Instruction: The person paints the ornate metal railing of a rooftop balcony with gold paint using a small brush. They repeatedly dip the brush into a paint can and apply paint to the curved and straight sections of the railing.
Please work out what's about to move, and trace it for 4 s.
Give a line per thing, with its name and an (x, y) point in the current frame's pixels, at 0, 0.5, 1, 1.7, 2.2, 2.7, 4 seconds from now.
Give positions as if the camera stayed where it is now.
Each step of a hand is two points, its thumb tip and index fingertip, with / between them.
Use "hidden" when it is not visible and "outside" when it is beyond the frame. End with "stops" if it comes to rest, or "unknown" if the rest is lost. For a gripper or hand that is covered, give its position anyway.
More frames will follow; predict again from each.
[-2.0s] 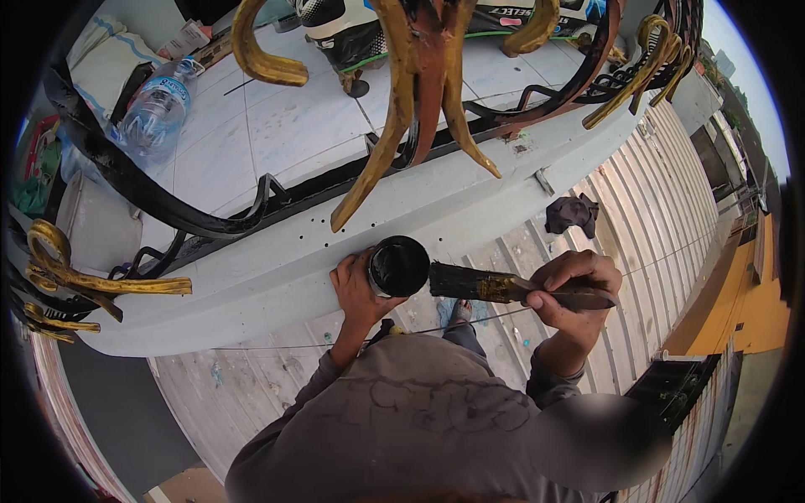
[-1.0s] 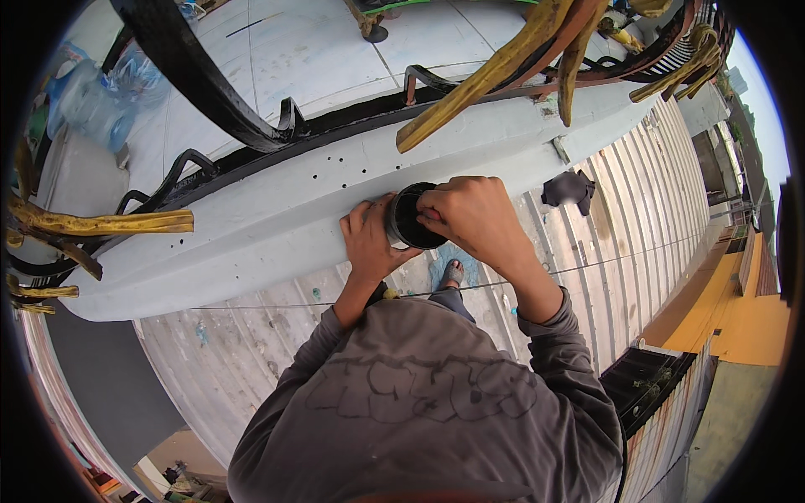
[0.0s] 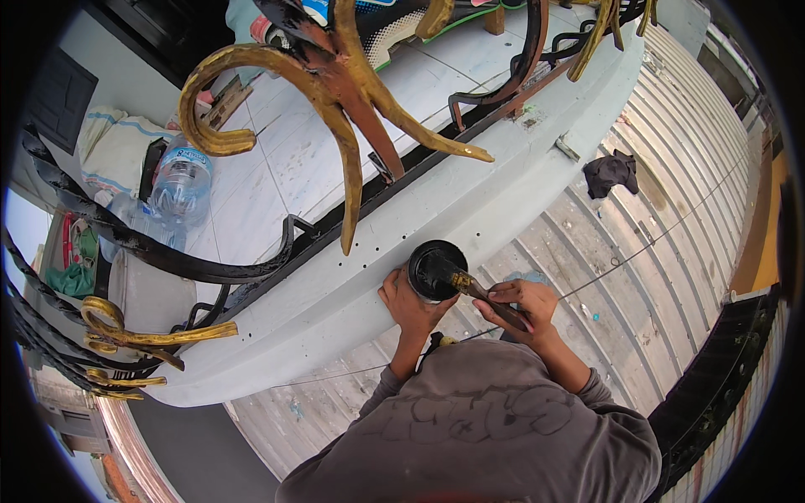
small can of black paint: (436, 272) (419, 273) (417, 273) (420, 275) (415, 281) (411, 278) (414, 274)
left hand: (459, 290)/(413, 264) (449, 295)/(402, 267) (448, 294)/(403, 268) (453, 292)/(413, 269) (445, 299)/(393, 273) (441, 300)/(389, 273) (445, 293)/(397, 267)
right hand: (476, 302)/(494, 297) (474, 308)/(476, 303) (473, 301)/(477, 291) stops

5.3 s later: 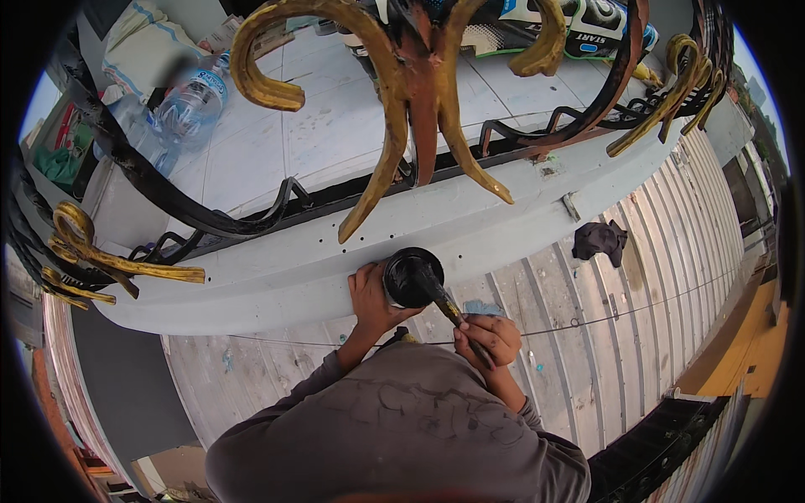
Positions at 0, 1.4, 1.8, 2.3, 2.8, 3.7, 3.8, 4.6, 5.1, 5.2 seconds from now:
small can of black paint: (413, 278) (387, 273) stops
paintbrush with red-tipped handle: (454, 316) (432, 219) (433, 211) (434, 205) (458, 191) (434, 215) (430, 219) (444, 205) (433, 192) (442, 201)
left hand: (422, 306)/(388, 263) (408, 298)/(371, 261) (408, 298)/(371, 260) (405, 298)/(359, 256) (406, 298)/(361, 256) (410, 300)/(381, 274) (410, 299)/(382, 272) (409, 297)/(376, 265) (405, 298)/(366, 257) (407, 298)/(366, 256)
right hand: (456, 323)/(462, 324) (444, 235)/(431, 229) (444, 224)/(431, 219) (450, 219)/(436, 213) (453, 210)/(450, 199) (426, 225)/(435, 219) (424, 228)/(433, 221) (432, 207)/(443, 204) (421, 208)/(430, 201) (433, 204)/(443, 199)

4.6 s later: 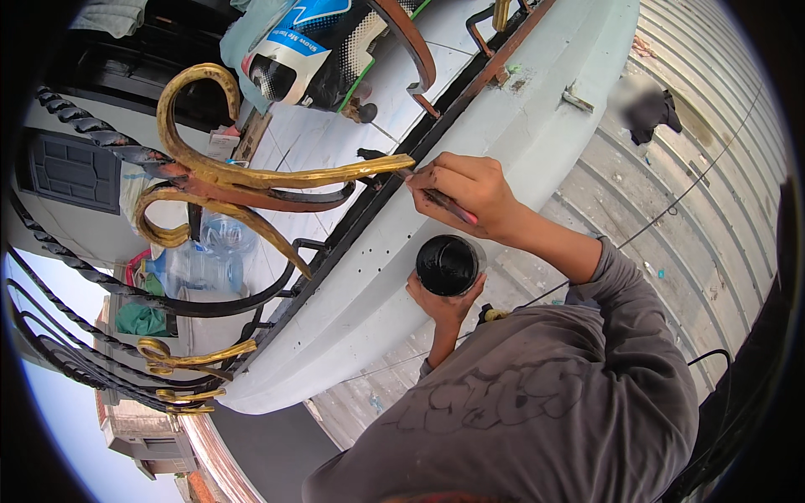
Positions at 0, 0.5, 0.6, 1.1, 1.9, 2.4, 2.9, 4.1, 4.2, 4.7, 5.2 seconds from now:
small can of black paint: (449, 265) (445, 264) (447, 266) (448, 268) (444, 276) (443, 272) (446, 273) (461, 261) (464, 259) (467, 259) (473, 257)
paintbrush with red-tipped handle: (421, 187) (406, 183) (419, 184) (435, 153) (408, 207) (392, 190) (424, 164) (333, 236) (345, 235) (421, 241) (431, 242)
left hand: (480, 276)/(433, 262) (478, 278)/(421, 260) (479, 277)/(421, 260) (479, 280)/(421, 261) (481, 281)/(418, 264) (479, 284)/(418, 266) (481, 282)/(423, 265) (494, 275)/(443, 254) stops
right hand: (413, 195)/(418, 188) (406, 202)/(406, 192) (415, 192)/(415, 183) (432, 168)/(432, 160) (413, 218)/(413, 205) (410, 207)/(407, 202) (430, 192)/(421, 186) (376, 307)/(325, 268) (385, 298)/(343, 265) (433, 255)/(423, 257) (440, 286)/(419, 271)

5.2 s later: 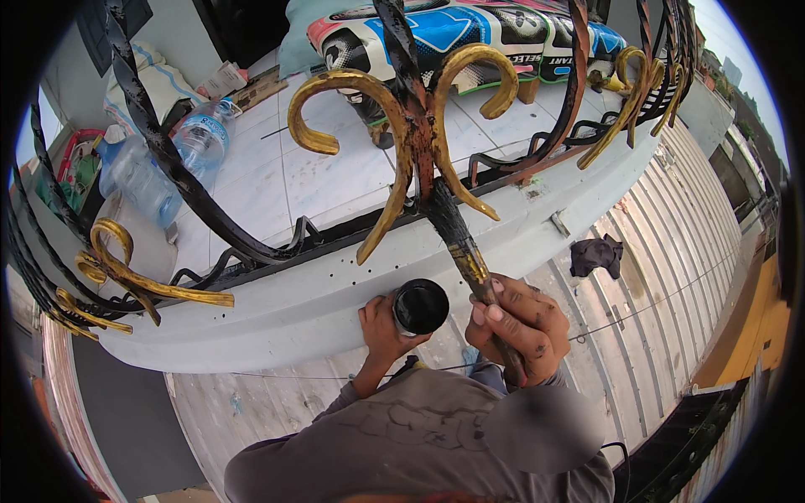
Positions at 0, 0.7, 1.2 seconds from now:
paintbrush with red-tipped handle: (478, 279) (468, 283) (448, 261)
right hand: (454, 317)/(478, 297) (449, 310)/(464, 299) (446, 268)/(448, 262)

